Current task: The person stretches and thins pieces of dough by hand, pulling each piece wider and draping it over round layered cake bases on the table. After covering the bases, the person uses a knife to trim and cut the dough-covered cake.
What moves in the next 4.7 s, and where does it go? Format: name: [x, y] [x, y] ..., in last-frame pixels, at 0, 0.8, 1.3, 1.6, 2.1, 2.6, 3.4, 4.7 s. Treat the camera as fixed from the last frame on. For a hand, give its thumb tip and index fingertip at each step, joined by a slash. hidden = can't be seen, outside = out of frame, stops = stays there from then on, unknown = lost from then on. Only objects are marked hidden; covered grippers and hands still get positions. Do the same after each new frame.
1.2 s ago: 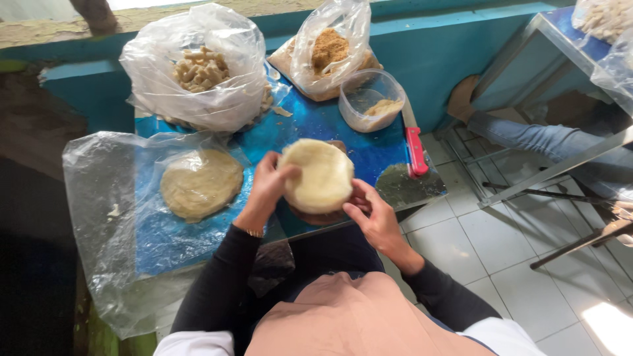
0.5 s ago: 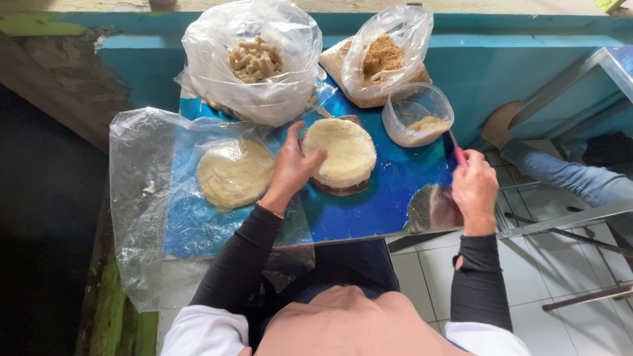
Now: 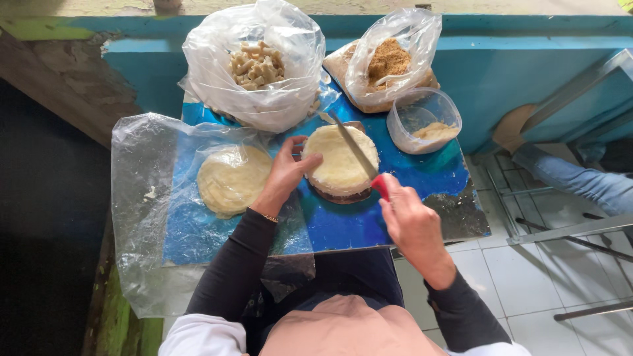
stack of round pale dough sheets: [340, 158] [326, 169] [314, 184] [318, 179] [328, 153] [329, 149] [341, 158] [339, 152]
red-handled knife: [365, 163] [342, 181] [324, 196] [330, 186] [333, 151] [340, 155] [358, 173] [416, 202]
left hand: [320, 156]/[307, 138] [298, 177]/[289, 155] [293, 185]/[302, 166] [308, 191]/[319, 167] [322, 160]/[333, 138] [322, 155]/[331, 135] [329, 168]/[342, 146] [333, 159]/[342, 131]
right hand: [383, 202]/[387, 173] [361, 216]/[350, 184] [347, 240]/[333, 204] [349, 224]/[337, 191] [347, 175]/[338, 151] [361, 183]/[351, 158] [381, 209]/[367, 176] [437, 257]/[432, 226]

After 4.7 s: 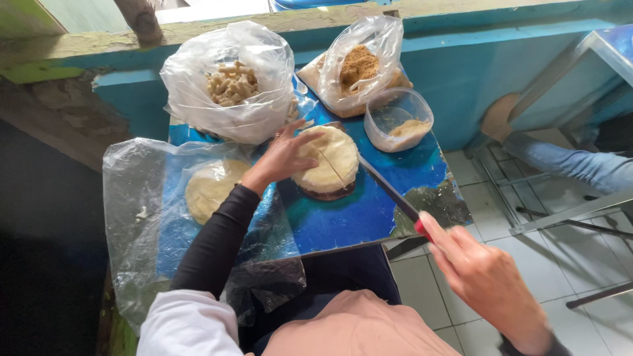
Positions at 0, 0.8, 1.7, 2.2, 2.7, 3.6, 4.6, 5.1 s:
stack of round pale dough sheets: [324, 158] [327, 156] [338, 162] [334, 159] [321, 170] [318, 180] [337, 164] [335, 166]
red-handled knife: [398, 199] [337, 169] [356, 192] [371, 215] [367, 223] [335, 189] [359, 203] [376, 229]
left hand: [319, 166]/[326, 138] [325, 165]/[303, 136] [334, 170]/[314, 139] [330, 170]/[310, 140] [305, 167]/[299, 158] [297, 179]/[293, 170] [313, 163]/[308, 139] [310, 163]/[303, 138]
right hand: [426, 251]/[416, 220] [361, 197]/[349, 172] [383, 232]/[369, 199] [401, 263]/[389, 229] [392, 271]/[390, 236] [358, 224]/[348, 193] [388, 245]/[374, 216] [424, 288]/[402, 246]

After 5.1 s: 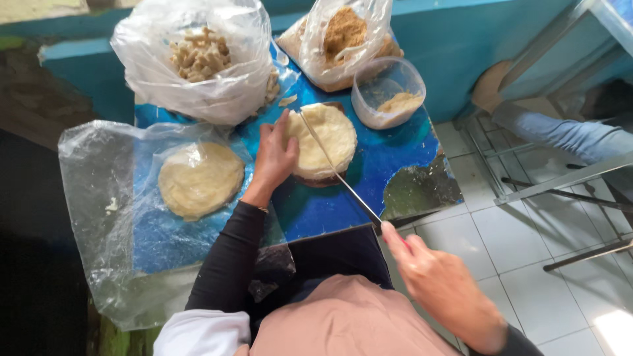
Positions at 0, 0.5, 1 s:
stack of round pale dough sheets: [320, 140] [308, 150] [304, 156]
red-handled knife: [364, 206] [327, 163] [320, 173]
left hand: [294, 139]/[285, 111] [290, 141]/[285, 132] [285, 147]/[276, 137]
right hand: [412, 263]/[391, 222] [347, 203]/[344, 169] [346, 212]/[335, 179]

